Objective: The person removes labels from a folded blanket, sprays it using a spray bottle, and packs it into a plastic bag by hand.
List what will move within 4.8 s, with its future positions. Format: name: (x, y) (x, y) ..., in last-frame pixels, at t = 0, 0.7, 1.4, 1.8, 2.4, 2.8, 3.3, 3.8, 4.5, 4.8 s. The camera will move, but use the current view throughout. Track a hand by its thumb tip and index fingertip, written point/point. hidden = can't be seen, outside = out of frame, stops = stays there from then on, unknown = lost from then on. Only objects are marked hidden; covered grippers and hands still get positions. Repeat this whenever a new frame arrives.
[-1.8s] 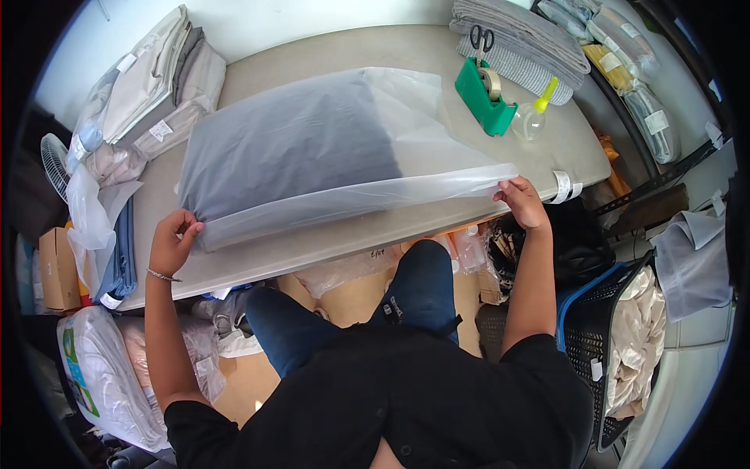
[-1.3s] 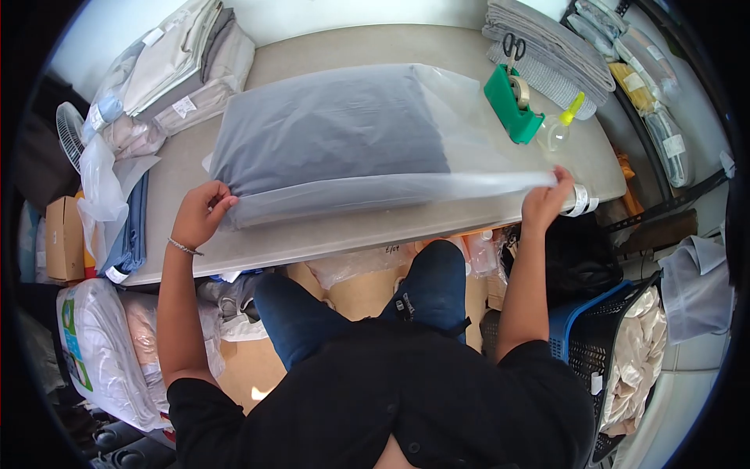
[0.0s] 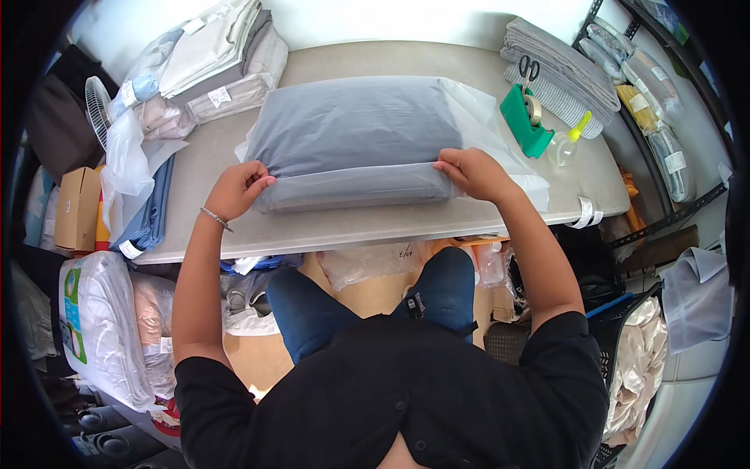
translucent plastic bag: (381, 143) (381, 139) (410, 137) (409, 138) (410, 135) (398, 136) (380, 136) (344, 141) stops
folded dark gray blanket: (357, 141) (362, 137) (371, 131) (371, 131) (375, 129) (366, 133) (357, 136) (328, 135) (329, 132) (331, 130)
strip of clear tape: hidden hidden hidden (552, 134) (549, 164) (543, 159) (474, 159) (320, 174) (290, 172) (289, 170)
right hand: (437, 162)/(448, 166) (457, 147)/(478, 144) (547, 115)/(548, 126) (560, 123)/(553, 126) (553, 158)/(548, 161) (540, 152)/(543, 159) (560, 179)/(560, 178) (329, 167)/(345, 162) (302, 170)/(316, 160) (303, 167)/(318, 159)

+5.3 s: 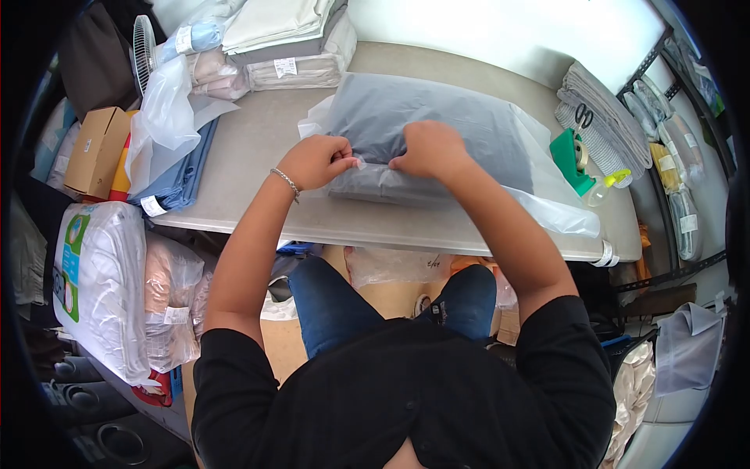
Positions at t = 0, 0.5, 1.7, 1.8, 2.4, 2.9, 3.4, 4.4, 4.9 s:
translucent plastic bag: (439, 147) (438, 145) (457, 153) (462, 152) (468, 156) (477, 160) (484, 159) (480, 165) (478, 163)
folded dark gray blanket: (424, 136) (424, 136) (437, 145) (442, 144) (449, 143) (451, 143) (456, 142) (456, 149) (456, 149)
left hand: (357, 160)/(340, 159) (357, 160)/(339, 159) (326, 160)/(334, 150) (352, 167)/(364, 158) (520, 188)/(515, 178) (536, 188)/(530, 184) (544, 189)/(540, 186) (541, 212)/(538, 207) (556, 219)/(555, 216)
right hand: (399, 159)/(416, 147) (421, 190)/(406, 172) (470, 205)/(477, 165) (489, 201)/(496, 164) (562, 175)/(567, 177) (578, 225)/(580, 219) (584, 213)/(586, 207) (575, 241)/(581, 231) (598, 184)/(592, 183)

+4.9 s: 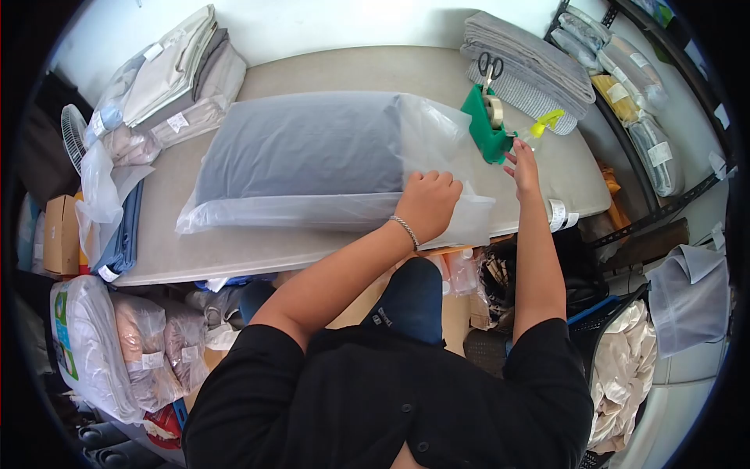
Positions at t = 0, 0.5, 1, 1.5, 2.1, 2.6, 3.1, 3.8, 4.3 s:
strip of clear tape: hidden hidden (505, 140) (496, 163) (498, 162) (504, 185) (365, 186) (357, 190) (363, 184)
left hand: (452, 196)/(450, 193) (455, 193)/(451, 191) (455, 194)/(451, 192) (454, 194)/(452, 190) (453, 192)/(451, 189) (452, 193)/(454, 189) (452, 189)/(457, 172) (465, 198)/(459, 184) (455, 187)/(463, 169)
right hand: (519, 138)/(515, 138) (499, 114)/(496, 128) (521, 133)/(511, 136) (496, 158)/(495, 165) (495, 157)/(500, 166) (502, 176)/(506, 183) (367, 184)/(383, 177) (368, 188)/(384, 174) (412, 179)/(418, 152)

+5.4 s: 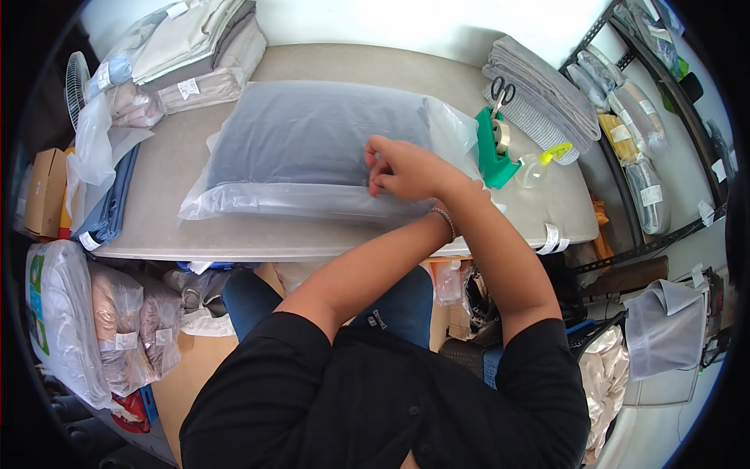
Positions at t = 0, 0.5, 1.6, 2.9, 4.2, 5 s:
translucent plastic bag: (346, 152) (334, 153) (352, 131) (366, 154) (355, 196) (351, 199)
folded dark gray blanket: (322, 145) (313, 146) (339, 112) (353, 111) (354, 152) (347, 154)
left hand: (479, 210)/(475, 198) (475, 233)/(484, 207) (266, 135)/(252, 101) (305, 149)/(297, 135) (277, 283)/(279, 268) (284, 287)/(289, 272)
right hand: (387, 174)/(376, 160) (432, 182)/(423, 170) (515, 222)/(523, 218) (479, 216)/(482, 212) (434, 279)/(432, 279) (341, 291)/(337, 297)

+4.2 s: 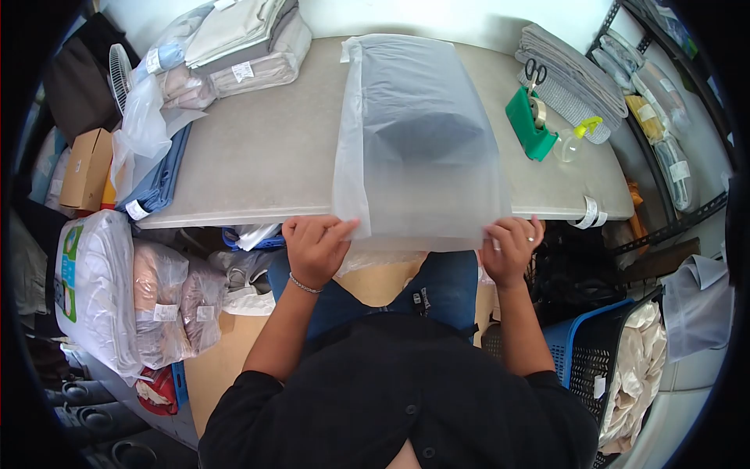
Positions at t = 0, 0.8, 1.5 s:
left hand: (343, 231)/(348, 211) (349, 234)/(357, 216) (349, 239)/(359, 232)
right hand: (490, 228)/(490, 226) (407, 235)/(404, 238) (391, 239)/(390, 243)

